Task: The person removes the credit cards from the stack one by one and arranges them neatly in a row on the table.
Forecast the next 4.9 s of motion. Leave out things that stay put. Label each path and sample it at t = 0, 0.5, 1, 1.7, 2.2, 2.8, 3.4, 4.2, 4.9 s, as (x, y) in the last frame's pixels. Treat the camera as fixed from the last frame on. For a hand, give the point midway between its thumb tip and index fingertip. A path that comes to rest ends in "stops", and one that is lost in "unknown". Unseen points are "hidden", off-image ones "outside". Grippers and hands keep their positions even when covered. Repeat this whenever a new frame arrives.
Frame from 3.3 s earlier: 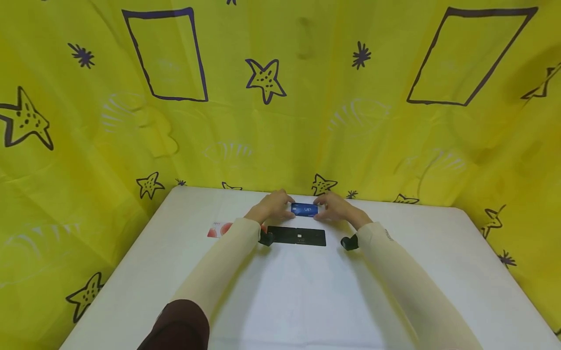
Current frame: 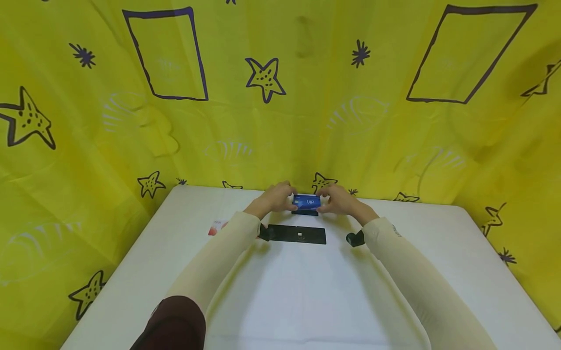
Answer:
blue VIP credit card: (308, 201) (309, 202) (312, 203) (321, 206) (330, 210) (341, 215) (345, 221) (343, 231) (341, 235)
left hand: (302, 202) (303, 203) (306, 204) (315, 208) (323, 213) (334, 217) (338, 222) (337, 232) (336, 236)
right hand: (321, 204) (322, 205) (326, 206) (335, 209) (345, 213) (357, 219) (360, 224) (359, 234) (357, 237)

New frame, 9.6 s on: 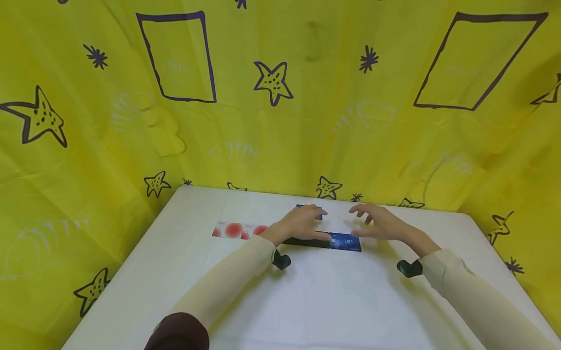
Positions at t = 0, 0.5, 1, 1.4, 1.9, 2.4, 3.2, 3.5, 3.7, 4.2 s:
left hand: (334, 227) (323, 220) (318, 218) (312, 213) (307, 212) stops
right hand: (355, 224) (349, 219) (342, 215) (334, 212) (326, 211) (323, 213) stops

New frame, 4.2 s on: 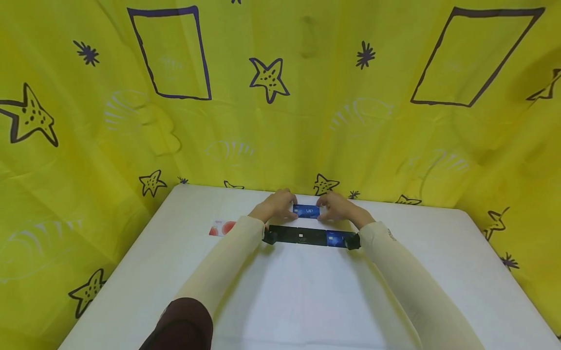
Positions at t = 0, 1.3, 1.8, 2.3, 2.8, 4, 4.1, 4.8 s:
blue VIP credit card: (307, 211) (308, 202) (309, 203) (312, 204) (322, 206) (349, 216) (353, 217) (368, 227)
left hand: (301, 212) (303, 204) (303, 204) (307, 205) (316, 207) (343, 218) (347, 219) (361, 228)
right hand: (320, 213) (322, 206) (323, 206) (327, 207) (337, 208) (366, 220) (370, 221) (385, 229)

